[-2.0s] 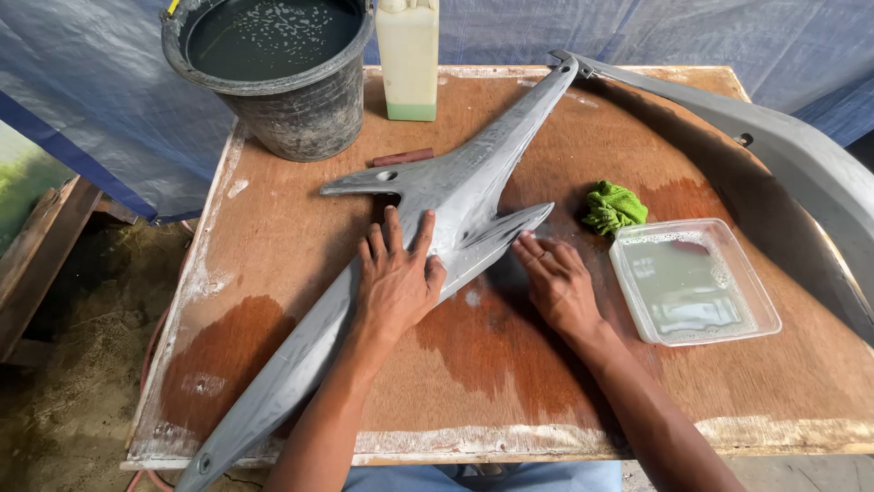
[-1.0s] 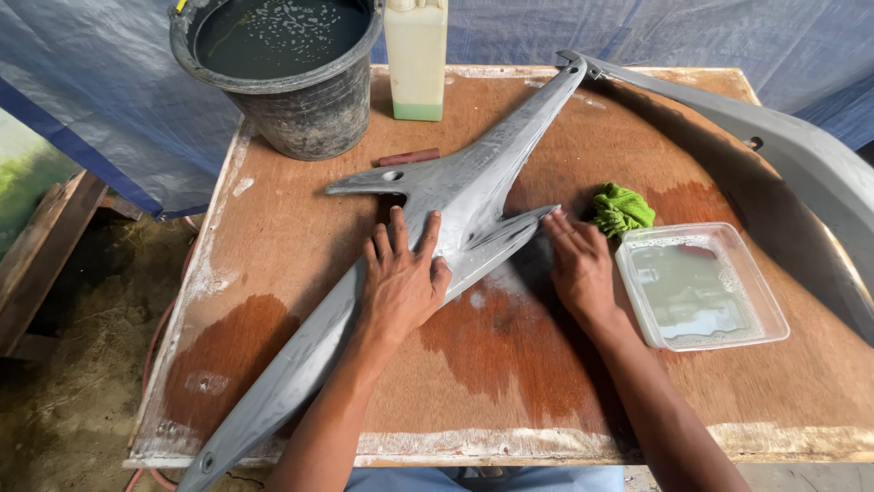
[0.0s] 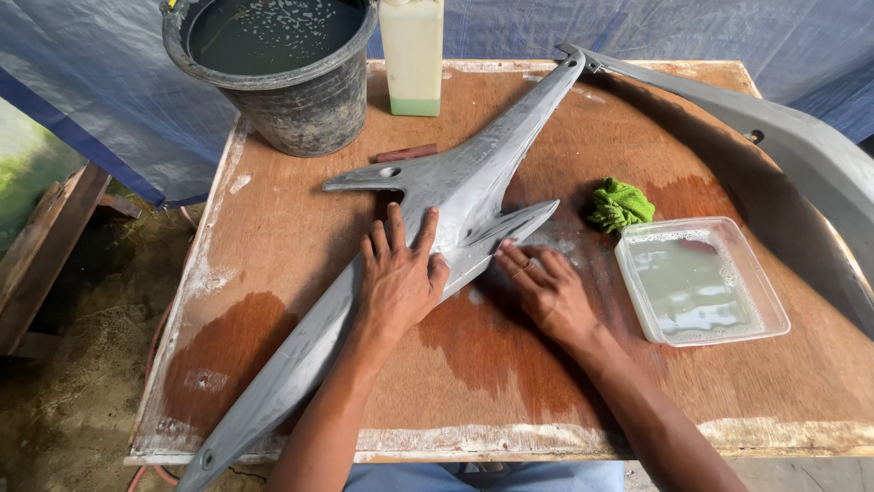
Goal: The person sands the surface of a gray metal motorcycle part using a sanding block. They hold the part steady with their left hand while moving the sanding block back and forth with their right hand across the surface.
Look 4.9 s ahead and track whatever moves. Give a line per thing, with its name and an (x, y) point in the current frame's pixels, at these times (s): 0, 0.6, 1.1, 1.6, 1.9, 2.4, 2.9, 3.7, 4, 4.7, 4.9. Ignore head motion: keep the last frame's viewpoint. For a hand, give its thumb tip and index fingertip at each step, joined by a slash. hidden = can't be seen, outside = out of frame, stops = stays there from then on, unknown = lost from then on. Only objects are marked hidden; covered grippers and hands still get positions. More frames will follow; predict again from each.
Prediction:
small sandpaper piece: (504, 246) (540, 219) (533, 227) (523, 238) (550, 217) (543, 218) (515, 232) (515, 232) (503, 239) (530, 223) (484, 263)
left hand: (434, 259)/(429, 213) (438, 263)/(428, 212) (465, 294)/(423, 217) (455, 302)/(426, 216) stops
right hand: (516, 273)/(495, 249) (545, 248)/(528, 225) (537, 258)/(525, 239) (521, 269)/(506, 244) (553, 248)/(538, 225) (548, 251)/(532, 225) (535, 259)/(515, 237) (540, 260)/(511, 233) (516, 269)/(489, 241) (541, 256)/(523, 232) (499, 284)/(479, 261)

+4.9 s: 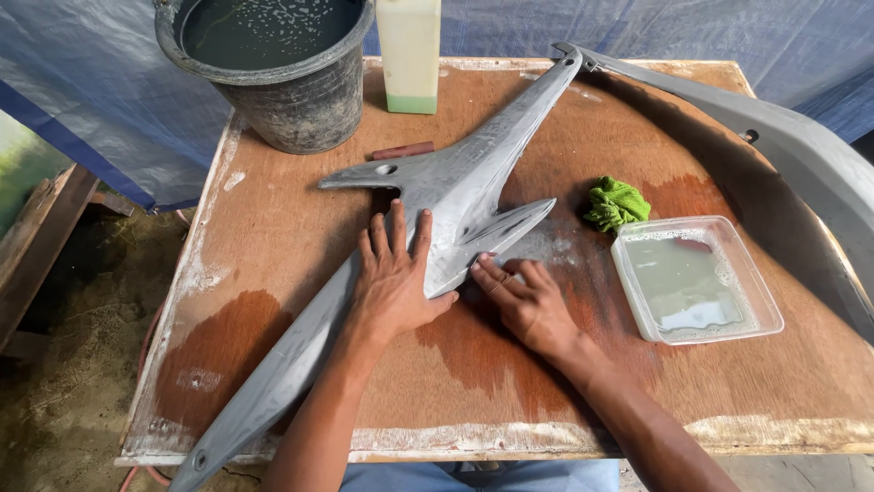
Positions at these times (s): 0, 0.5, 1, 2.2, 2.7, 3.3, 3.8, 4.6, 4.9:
small sandpaper piece: (481, 260) (484, 255) (512, 232) (497, 247) (510, 230) (483, 259) (500, 245) (486, 250) (483, 253)
right hand: (495, 281)/(476, 258) (498, 284)/(473, 260) (511, 266)/(489, 240) (503, 277)/(485, 254) (520, 259)/(500, 236) (502, 284)/(478, 262) (511, 271)/(491, 249) (502, 278)/(481, 254) (496, 279)/(474, 258)

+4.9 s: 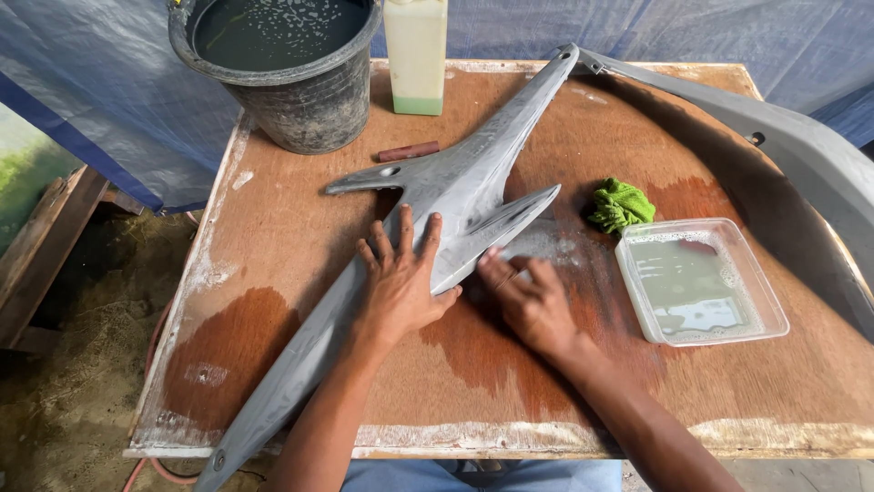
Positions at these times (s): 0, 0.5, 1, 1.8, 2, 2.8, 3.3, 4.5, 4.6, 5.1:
small sandpaper piece: (488, 254) (477, 269) (473, 266) (482, 264) (514, 235) (481, 262) (507, 242) (484, 262) (508, 240) (519, 235)
right hand: (501, 279)/(479, 259) (494, 290)/(472, 271) (491, 289)/(464, 269) (500, 287)/(480, 265) (525, 266)/(500, 241) (500, 286)/(478, 268) (512, 271)/(489, 252) (499, 286)/(478, 267) (513, 273)/(495, 249) (532, 260)/(511, 239)

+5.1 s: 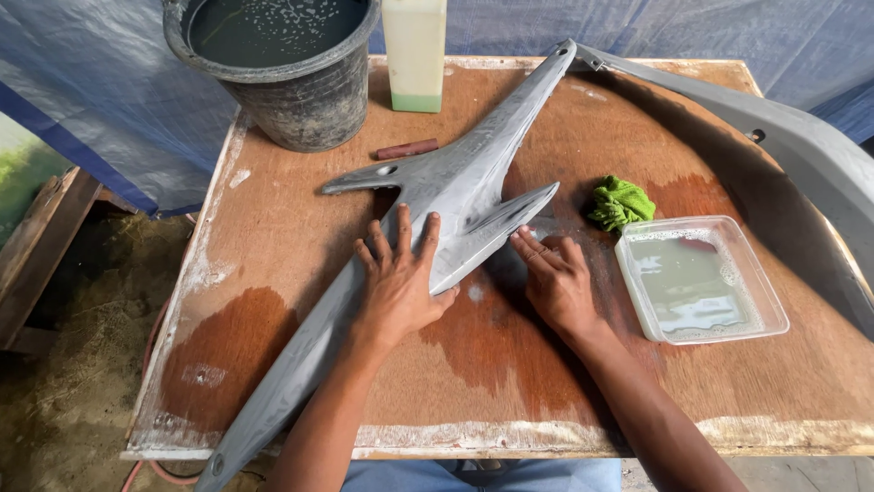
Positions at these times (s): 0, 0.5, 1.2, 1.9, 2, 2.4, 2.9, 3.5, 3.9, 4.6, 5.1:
small sandpaper piece: (519, 232) (515, 235) (474, 260) (513, 229) (513, 232) (518, 226) (511, 233) (507, 237) (522, 226) (475, 264) (494, 248)
right hand: (532, 257)/(510, 236) (521, 264)/(503, 241) (492, 283)/(468, 266) (526, 259)/(506, 236) (521, 263)/(502, 240) (530, 255)/(510, 230) (523, 261)/(501, 239) (518, 268)/(499, 245) (532, 255)/(513, 233) (493, 285)/(470, 267) (503, 276)/(486, 254)

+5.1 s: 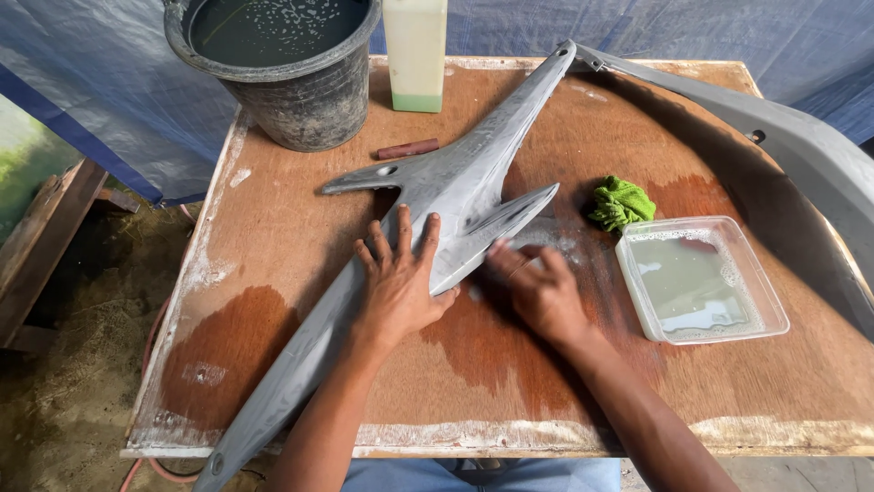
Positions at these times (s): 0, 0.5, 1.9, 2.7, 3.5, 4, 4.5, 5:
small sandpaper piece: (496, 247) (516, 226) (521, 225) (519, 228) (477, 264) (479, 259) (503, 240) (523, 219)
right hand: (505, 275)/(487, 253) (524, 262)/(505, 239) (525, 257)/(504, 234) (519, 259)/(497, 241) (496, 285)/(472, 266) (496, 283)/(472, 264) (512, 268)/(490, 245) (532, 254)/(513, 229)

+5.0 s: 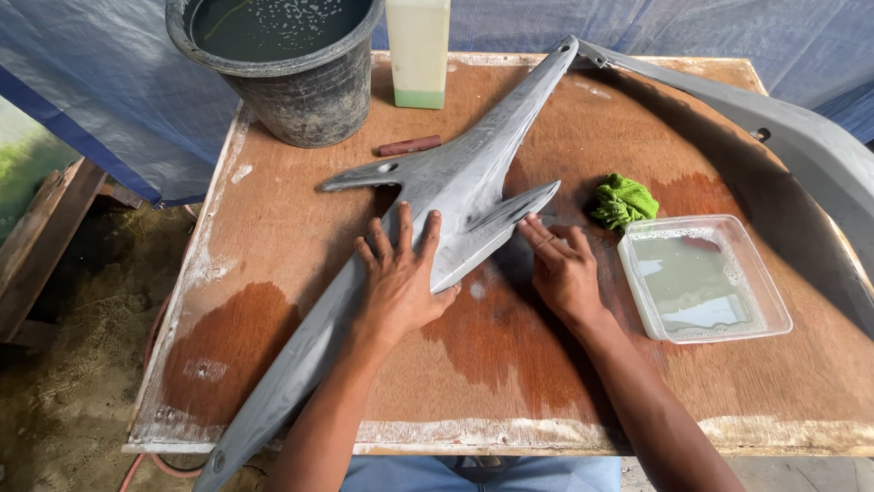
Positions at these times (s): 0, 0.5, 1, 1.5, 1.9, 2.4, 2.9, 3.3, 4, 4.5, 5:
small sandpaper piece: (526, 219) (525, 221) (518, 230) (500, 245) (520, 229) (506, 239) (501, 247) (504, 245) (508, 239) (511, 238) (526, 224)
right hand: (534, 253)/(516, 228) (539, 250)/(517, 228) (523, 262)/(504, 238) (516, 273)/(495, 251) (526, 261)/(505, 238) (521, 267)/(501, 245) (517, 271)/(492, 249) (518, 273)/(493, 247) (526, 271)/(501, 244) (527, 266)/(502, 241) (536, 259)/(515, 234)

